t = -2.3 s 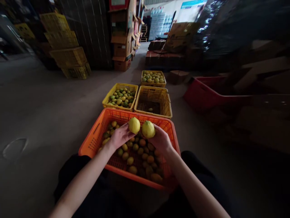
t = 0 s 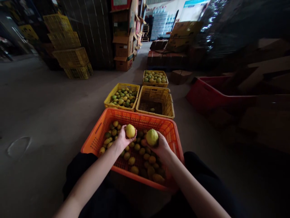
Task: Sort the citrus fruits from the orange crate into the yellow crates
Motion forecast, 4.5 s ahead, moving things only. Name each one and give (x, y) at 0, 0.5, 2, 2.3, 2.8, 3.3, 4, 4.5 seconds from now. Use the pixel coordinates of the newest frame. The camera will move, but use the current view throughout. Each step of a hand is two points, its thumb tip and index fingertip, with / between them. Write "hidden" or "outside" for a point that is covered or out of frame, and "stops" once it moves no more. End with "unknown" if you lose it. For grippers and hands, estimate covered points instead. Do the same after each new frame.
yellow lemon: (130, 131) (130, 130) (136, 129) (136, 129) (136, 129) (135, 130) (131, 126) (125, 126)
large yellow-green lemon: (152, 137) (154, 135) (151, 133) (151, 133) (151, 133) (150, 133) (144, 129) (145, 132)
left hand: (127, 125)/(131, 125) (128, 124)/(131, 124) (132, 124)/(141, 127) (132, 124)/(141, 127) (132, 124)/(141, 127) (132, 125)/(139, 127) (135, 134)/(129, 121) (122, 122)/(127, 120)
right hand: (152, 131)/(152, 131) (157, 129)/(153, 128) (153, 129)/(145, 131) (153, 130)/(145, 131) (153, 130)/(145, 131) (152, 129)/(145, 130) (141, 137)/(146, 124) (149, 127)/(144, 127)

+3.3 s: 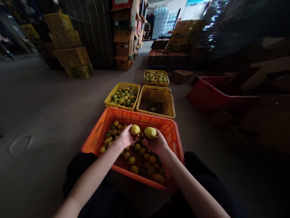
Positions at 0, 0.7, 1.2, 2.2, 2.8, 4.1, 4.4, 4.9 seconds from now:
yellow lemon: (135, 130) (131, 126) (125, 126) (130, 128) (132, 129) (129, 130) (133, 125) (133, 121)
large yellow-green lemon: (150, 133) (144, 129) (145, 132) (151, 135) (152, 137) (149, 136) (147, 132) (153, 126)
left hand: (132, 125)/(139, 127) (135, 133)/(129, 121) (122, 122)/(127, 120) (128, 124)/(133, 123) (129, 123)/(135, 125) (127, 126)/(132, 125) (130, 120)/(137, 121) (138, 128)/(134, 118)
right hand: (152, 129)/(145, 130) (141, 137)/(147, 124) (149, 127)/(144, 126) (153, 126)/(149, 129) (153, 129)/(150, 131) (150, 130)/(147, 131) (147, 129)/(146, 127) (147, 130)/(153, 120)

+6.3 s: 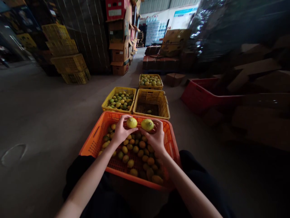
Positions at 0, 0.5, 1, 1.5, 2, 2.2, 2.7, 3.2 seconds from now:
yellow lemon: (132, 123) (132, 128) (132, 129) (132, 127) (132, 127) (132, 128) (132, 127) (138, 153)
large yellow-green lemon: (147, 125) (146, 130) (147, 130) (147, 130) (147, 130) (147, 130) (147, 130) (151, 131)
left hand: (137, 128)/(130, 118) (130, 120)/(134, 127) (129, 123)/(134, 127) (129, 122)/(134, 127) (129, 122)/(134, 127) (129, 122)/(134, 126) (129, 122)/(134, 126) (140, 146)/(142, 147)
right hand: (142, 129)/(152, 121) (147, 123)/(143, 129) (148, 124)/(145, 129) (148, 124)/(144, 130) (148, 124)/(144, 129) (148, 124)/(144, 129) (148, 124)/(143, 130) (151, 124)/(149, 127)

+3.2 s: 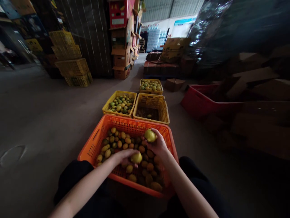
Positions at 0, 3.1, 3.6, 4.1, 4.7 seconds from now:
elongated yellow lemon: hidden (140, 144) (127, 142) (95, 125) (99, 134)
left hand: (138, 151)/(141, 151) (127, 140)/(129, 139) (126, 136)/(131, 138) (92, 118)/(95, 118) (97, 129)/(98, 128)
right hand: (150, 129)/(148, 131) (140, 142)/(141, 140) (128, 135)/(126, 130) (131, 132)/(131, 131) unknown

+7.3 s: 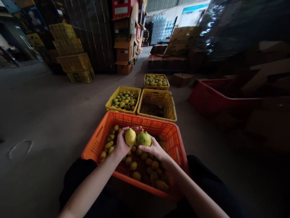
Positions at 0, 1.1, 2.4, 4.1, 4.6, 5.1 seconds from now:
elongated yellow lemon: (130, 137) (132, 145) (133, 140) (132, 137) (137, 137) (138, 138)
large green lemon: (144, 140) (145, 151) (145, 142) (153, 143) stops
left hand: (129, 128)/(135, 127) (133, 128)/(140, 123) (132, 132)/(134, 132) (130, 128)/(132, 130) (135, 131)/(139, 130) (138, 132)/(141, 130)
right hand: (138, 147)/(137, 136) (139, 159)/(139, 144) (144, 135)/(140, 137) (153, 133)/(150, 136) (152, 135)/(150, 137) (152, 136)/(150, 136)

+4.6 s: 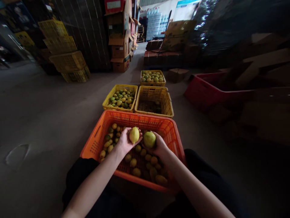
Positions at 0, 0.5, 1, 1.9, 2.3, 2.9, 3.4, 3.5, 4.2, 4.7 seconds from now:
elongated yellow lemon: (134, 135) (136, 135) (136, 135) (131, 135) (132, 138) (132, 141) (146, 131) (150, 128) (149, 128) (148, 129)
large green lemon: (150, 139) (149, 139) (148, 138) (151, 140) (145, 137) (137, 132) (133, 125) (133, 124) (135, 127) (136, 129)
left hand: (132, 129)/(136, 127) (135, 130)/(138, 128) (135, 130)/(139, 128) (130, 127)/(133, 127) (130, 130)/(132, 129) (131, 127)/(136, 127) (137, 125)/(136, 121) (139, 129)/(134, 118) (141, 136)/(140, 119) (141, 137)/(137, 119)

